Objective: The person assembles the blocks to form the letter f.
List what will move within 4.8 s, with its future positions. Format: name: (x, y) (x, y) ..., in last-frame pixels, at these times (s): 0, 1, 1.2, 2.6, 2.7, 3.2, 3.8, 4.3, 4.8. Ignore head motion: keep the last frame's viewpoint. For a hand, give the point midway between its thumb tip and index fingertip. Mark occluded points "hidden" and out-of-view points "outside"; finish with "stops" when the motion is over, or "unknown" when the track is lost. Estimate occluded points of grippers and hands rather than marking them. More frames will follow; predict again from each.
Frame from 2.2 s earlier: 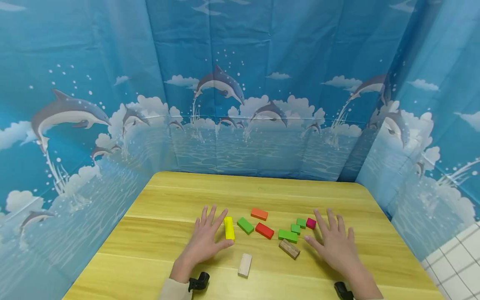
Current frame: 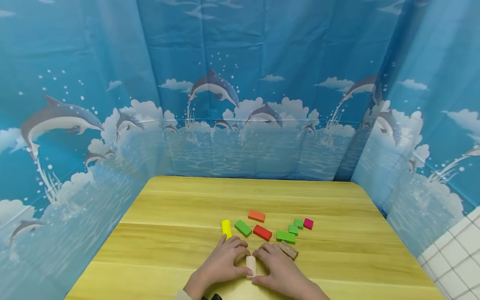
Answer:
yellow block: (227, 229) (227, 229) (227, 229) (230, 231) (230, 231) (231, 233) (243, 240) (252, 243) (256, 242)
left hand: (259, 264) (264, 271) (264, 270) (238, 232) (238, 232) (240, 232) (252, 238) (262, 242) (266, 240)
right hand: (258, 269) (264, 276) (264, 276) (265, 272) stops

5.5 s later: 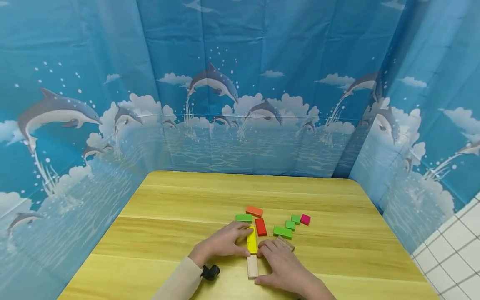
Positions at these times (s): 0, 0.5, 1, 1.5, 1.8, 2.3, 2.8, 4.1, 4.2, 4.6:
brown wooden block: (289, 245) (289, 245) (289, 245) (289, 245) (289, 245) (285, 244) (282, 246) (278, 248) (277, 246) (271, 235)
left hand: (260, 240) (262, 243) (263, 243) (262, 240) (262, 244) (263, 253) (263, 253) unknown
right hand: (263, 269) (264, 269) (264, 270) (270, 252) (279, 242) (285, 242) (283, 244) (280, 240) (280, 238) (277, 228)

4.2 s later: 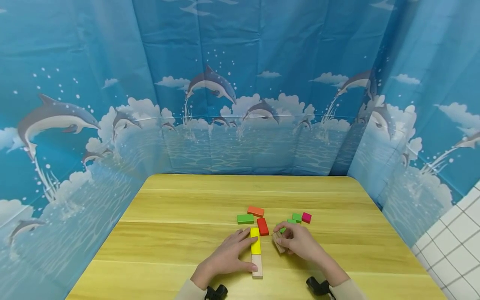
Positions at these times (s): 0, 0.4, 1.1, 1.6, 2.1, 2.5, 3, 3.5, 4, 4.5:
brown wooden block: (279, 243) (273, 233) (262, 219) (255, 220) (257, 220) (255, 220) stops
right hand: (282, 236) (278, 227) (269, 214) (261, 214) (264, 214) (261, 215) stops

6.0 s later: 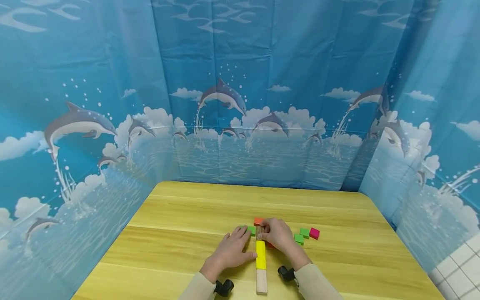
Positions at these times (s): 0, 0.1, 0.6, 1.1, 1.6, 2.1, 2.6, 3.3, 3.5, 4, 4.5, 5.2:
orange block: (259, 222) (259, 222) (259, 222) (259, 222) (260, 221) (261, 222) (264, 221) (274, 226) stops
right hand: (266, 231) (266, 231) (266, 231) (266, 231) (273, 222) (273, 221) (276, 224) (286, 229) stops

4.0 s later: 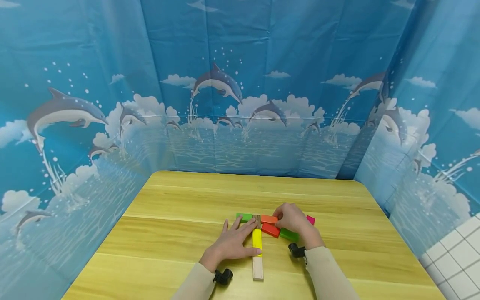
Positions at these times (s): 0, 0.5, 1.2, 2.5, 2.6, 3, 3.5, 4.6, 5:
red block: (271, 230) (271, 230) (271, 230) (268, 231) (269, 231) (269, 231) (270, 228) (268, 212) (264, 203)
right hand: (281, 222) (280, 220) (280, 220) (279, 230) (279, 231) (280, 232) (279, 229) (277, 205) (273, 197)

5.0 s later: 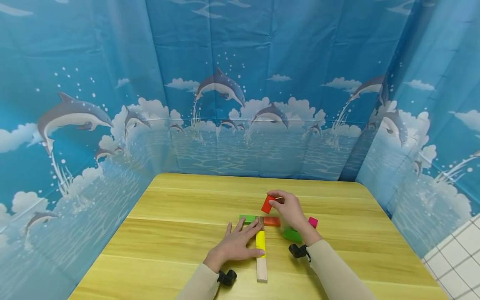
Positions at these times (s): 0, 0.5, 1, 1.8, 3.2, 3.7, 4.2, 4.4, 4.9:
red block: (268, 204) (263, 204) (261, 207) (259, 210) stops
right hand: (276, 198) (270, 197) (268, 199) (264, 205) (278, 206) (290, 219) (291, 234) stops

